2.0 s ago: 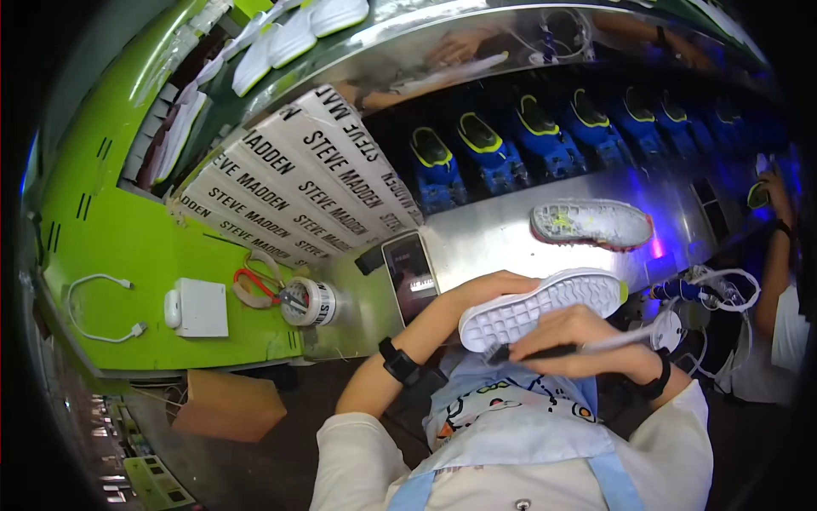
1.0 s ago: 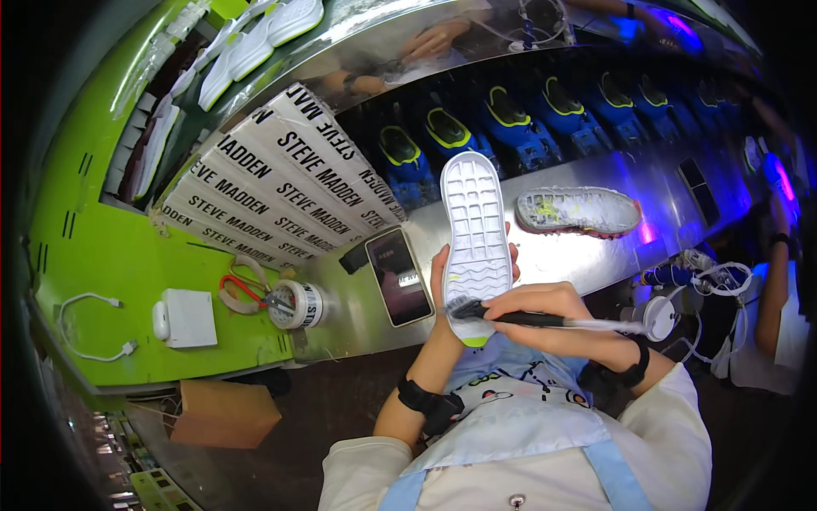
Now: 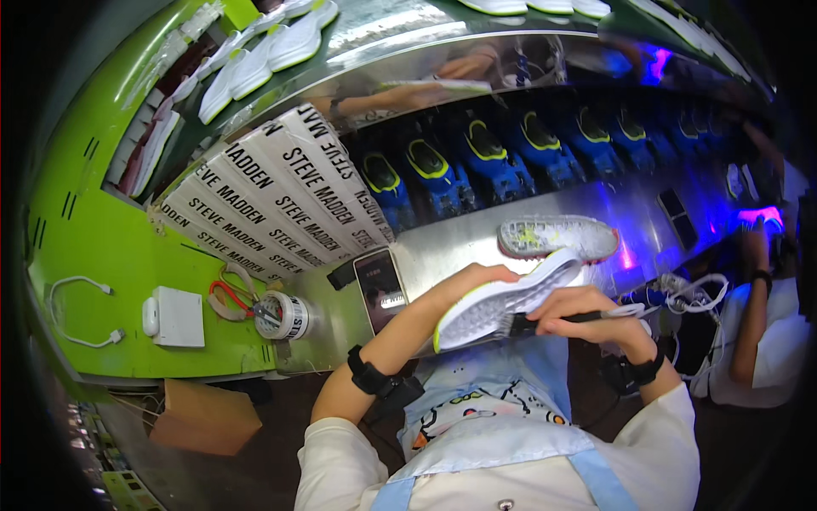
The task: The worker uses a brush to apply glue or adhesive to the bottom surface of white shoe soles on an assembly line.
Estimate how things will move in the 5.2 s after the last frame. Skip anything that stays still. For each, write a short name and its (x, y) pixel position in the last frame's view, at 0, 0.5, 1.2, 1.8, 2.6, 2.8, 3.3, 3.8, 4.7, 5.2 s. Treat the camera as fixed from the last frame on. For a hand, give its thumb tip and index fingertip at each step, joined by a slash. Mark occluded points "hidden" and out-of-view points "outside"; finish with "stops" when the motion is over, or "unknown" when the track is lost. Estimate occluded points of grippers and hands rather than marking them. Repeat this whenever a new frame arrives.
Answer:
black glue brush with hose: (555, 321) (605, 249) (590, 292) (487, 362) (538, 315) (525, 283) (499, 325) (520, 350) (584, 295) (601, 271)
white shoe sole with lime tip: (508, 301) (170, 119) (159, 151) (159, 151) (159, 151) (159, 151) (159, 151) (159, 151) hidden hidden
white shoe sole with lime tip: (220, 89) (220, 89) (344, 225) (459, 273) (496, 294) (479, 299) (465, 273) (519, 285) (425, 176) (162, 144)
white shoe sole with lime tip: (253, 65) (253, 65) (253, 65) (253, 65) (253, 65) (253, 65) (253, 65) (253, 65) (253, 65) (225, 87)
left hand: (515, 276)/(525, 292) (226, 118)/(250, 95) (305, 252)/(351, 227) (432, 278)/(479, 271) (452, 277)/(496, 266) (456, 296)/(497, 279) (440, 268)/(486, 248) (501, 266)/(534, 277) (377, 161)/(433, 148) (229, 93)/(220, 99)
right hand: (553, 325)/(548, 330) (636, 236)/(607, 252) (590, 307)/(589, 285) (481, 365)/(471, 353) (538, 334)/(528, 319) (510, 314)/(504, 296) (488, 354)/(478, 344) (514, 356)/(508, 355) (623, 286)/(590, 301) (595, 273)/(593, 263)

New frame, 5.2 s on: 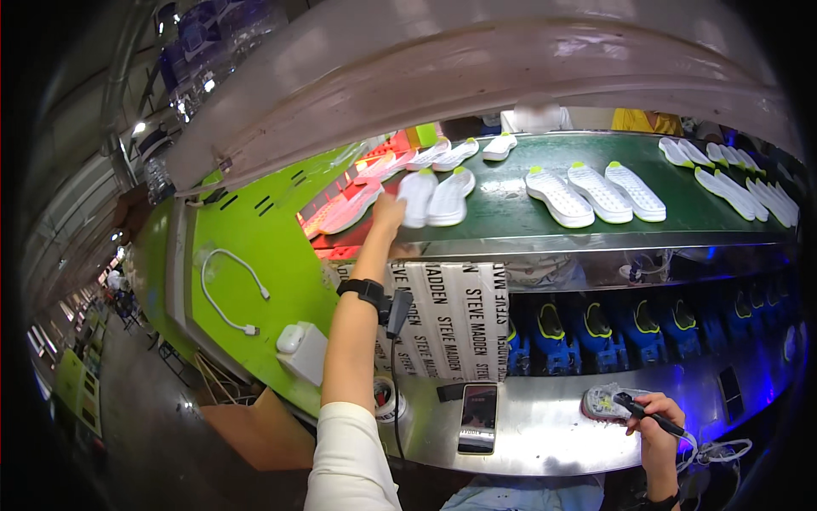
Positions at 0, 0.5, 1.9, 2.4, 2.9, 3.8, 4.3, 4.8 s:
black glue brush with hose: (648, 415) (618, 440) (602, 442) (560, 458) (577, 472) (657, 434) (645, 414) (643, 420)
white shoe sole with lime tip: (416, 197) (522, 357) (572, 422) (560, 411) (578, 405) (589, 431) (409, 233) (409, 233)
white shoe sole with lime tip: (449, 197) (449, 197) (449, 197) (449, 197) (449, 197) (449, 197) (449, 197) (466, 247)
left hand: (417, 203)/(406, 202) (495, 370)/(519, 373) (538, 406)/(577, 408) (540, 406)/(575, 397) (559, 392)/(594, 399) (590, 420)/(602, 432) (432, 182)/(421, 194) (449, 236)/(465, 234)
right hand: (644, 416)/(645, 410) (621, 455)/(625, 437) (594, 456)/(591, 442) (553, 464)/(548, 452) (563, 476)/(557, 475) (641, 437)/(634, 445) (638, 425)/(644, 413) (636, 430)/(640, 415)

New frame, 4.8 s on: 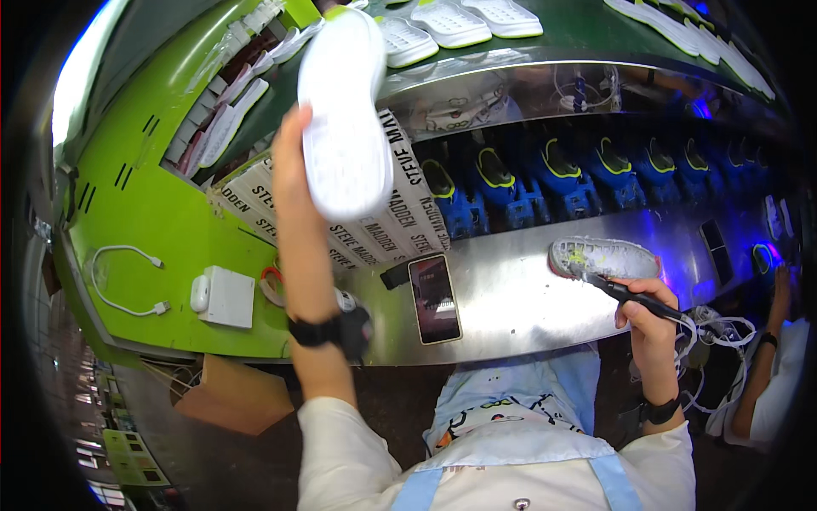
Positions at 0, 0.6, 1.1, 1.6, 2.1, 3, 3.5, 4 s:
black glue brush with hose: (632, 298) (567, 313) (544, 367) (585, 335) (543, 349) (557, 364) (590, 354) (649, 307)
white shoe sole with lime tip: (343, 115) (527, 303) (555, 304) (545, 316) (524, 301) (564, 311) (555, 330) (280, 102)
left hand: (307, 111)/(334, 101) (493, 298)/(529, 294) (529, 284)/(557, 296) (510, 294)/(555, 291) (496, 290)/(535, 273) (557, 281)/(582, 297) (569, 309)/(572, 323) (310, 99)/(335, 78)
right hand: (626, 311)/(627, 290) (546, 340)/(542, 326) (544, 378)/(530, 369) (573, 356)/(567, 341) (534, 358)/(528, 346) (551, 365)/(545, 363) (582, 360)/(576, 363) (684, 315)/(654, 310)

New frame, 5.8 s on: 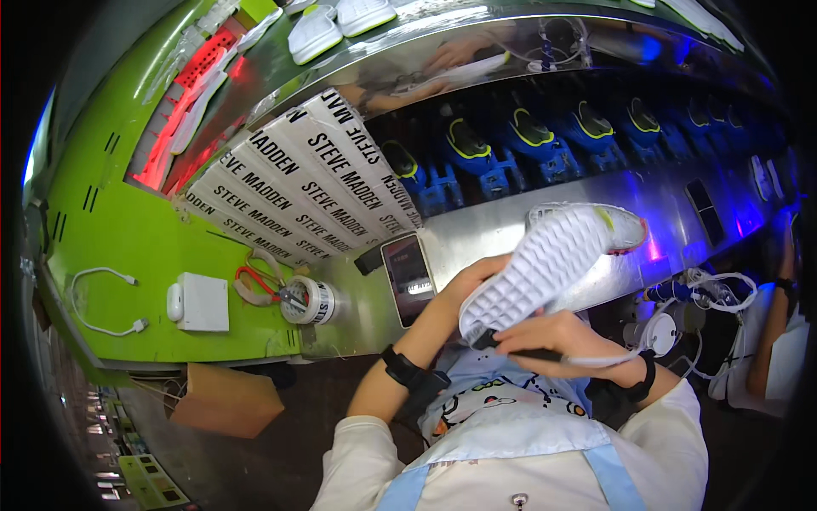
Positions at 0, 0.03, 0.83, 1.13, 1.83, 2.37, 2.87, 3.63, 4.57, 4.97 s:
black glue brush with hose: (526, 350) (530, 357) (511, 334) (534, 321) (568, 329) (638, 279) (624, 270) (547, 311) (569, 306) (517, 331)
white shoe sole with lime tip: (536, 273) (538, 290) (501, 266) (498, 253) (546, 285) (273, 97) (181, 132) stops
white shoe sole with lime tip: (314, 34) (314, 34) (314, 34) (314, 34) (314, 34) (314, 34) (265, 39) (516, 272) (515, 290) (490, 272)
left hand: (501, 252)/(534, 261) (509, 252)/(539, 264) (470, 265)/(515, 240) (468, 247)/(517, 230) (543, 257)/(561, 279) (294, 101)/(341, 71) (256, 54)/(259, 52) (484, 278)/(515, 269) (478, 265)/(519, 260) (462, 274)/(502, 250)
right hand: (522, 363)/(507, 354) (523, 367)/(508, 360) (505, 343)/(497, 333) (511, 334)/(500, 321) (549, 337)/(548, 337) (665, 273)/(632, 285) (607, 286)/(612, 260) (539, 307)/(538, 291) (561, 327)/(550, 310) (505, 337)/(498, 325)

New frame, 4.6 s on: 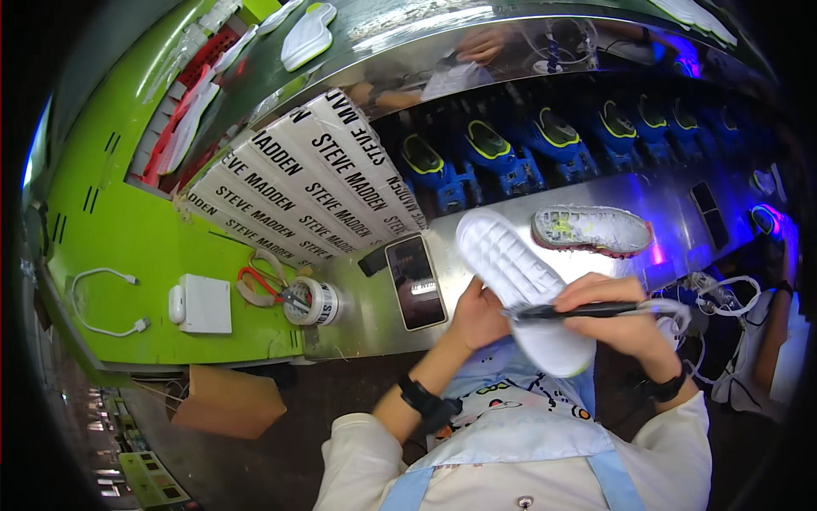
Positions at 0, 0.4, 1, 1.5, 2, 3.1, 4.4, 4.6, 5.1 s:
black glue brush with hose: (577, 310) (525, 335) (548, 330) (563, 343) (613, 288) (560, 334) (587, 316) (557, 300) (513, 359)
white shoe sole with lime tip: (523, 294) (496, 276) (516, 253) (552, 297) (524, 257) (187, 133) stops
white shoe sole with lime tip: (308, 37) (308, 37) (308, 37) (308, 37) (308, 37) (485, 273) (523, 302) (503, 284) (496, 263)
left hand: (485, 267)/(527, 262) (469, 276)/(509, 252) (492, 247)/(544, 249) (543, 281)/(552, 277) (500, 227)/(527, 237) (452, 271)/(495, 256) (495, 267)/(528, 282) (478, 273)/(522, 254) (475, 256)/(521, 240)
right hand: (569, 332)/(559, 315) (513, 341)/(505, 329) (532, 332)/(523, 339) (550, 350)/(546, 349) (618, 279)/(601, 286) (554, 340)/(547, 323) (568, 342)/(557, 329) (541, 315)/(533, 299) (510, 358)/(500, 346)

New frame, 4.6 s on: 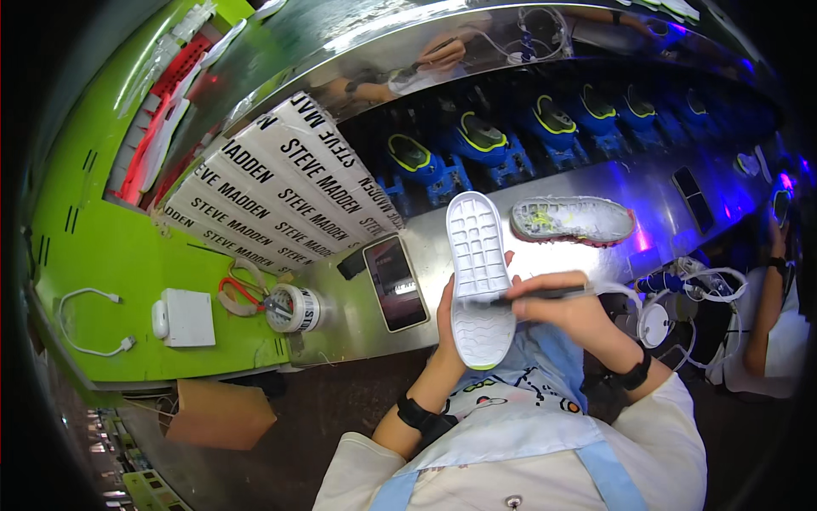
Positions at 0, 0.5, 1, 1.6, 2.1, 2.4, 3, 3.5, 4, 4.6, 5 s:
black glue brush with hose: (536, 294) (495, 357) (550, 326) (560, 325) (642, 269) (629, 258) (613, 274) (541, 281) (514, 337) (533, 307) hidden
white shoe sole with lime tip: (480, 281) (473, 260) (512, 258) (525, 296) (250, 84) (196, 98) (196, 98) (196, 98) (196, 98) (196, 98) hidden
white shoe sole with lime tip: outside outside outside outside outside outside (400, 148) (492, 264) (518, 266) (487, 273) (488, 239)
left hand: (454, 271)/(499, 249) (451, 254)/(497, 235) (486, 244)/(532, 250) (532, 271)/(541, 284) (297, 74)/(337, 51) outside/(302, 18) (317, 178)/(355, 154) (449, 271)/(490, 263) (476, 247)/(516, 255) (455, 264)/(506, 247) (644, 201)/(686, 233)
right hand: (520, 310)/(511, 294) (491, 356)/(481, 345) (517, 338)/(515, 343) (555, 337)/(551, 335) (686, 268)/(649, 277) (616, 268)/(621, 253) (585, 288)/(576, 267) (516, 314)/(511, 298) (506, 356)/(490, 347) (525, 310)/(517, 291) (476, 309)/(468, 295)

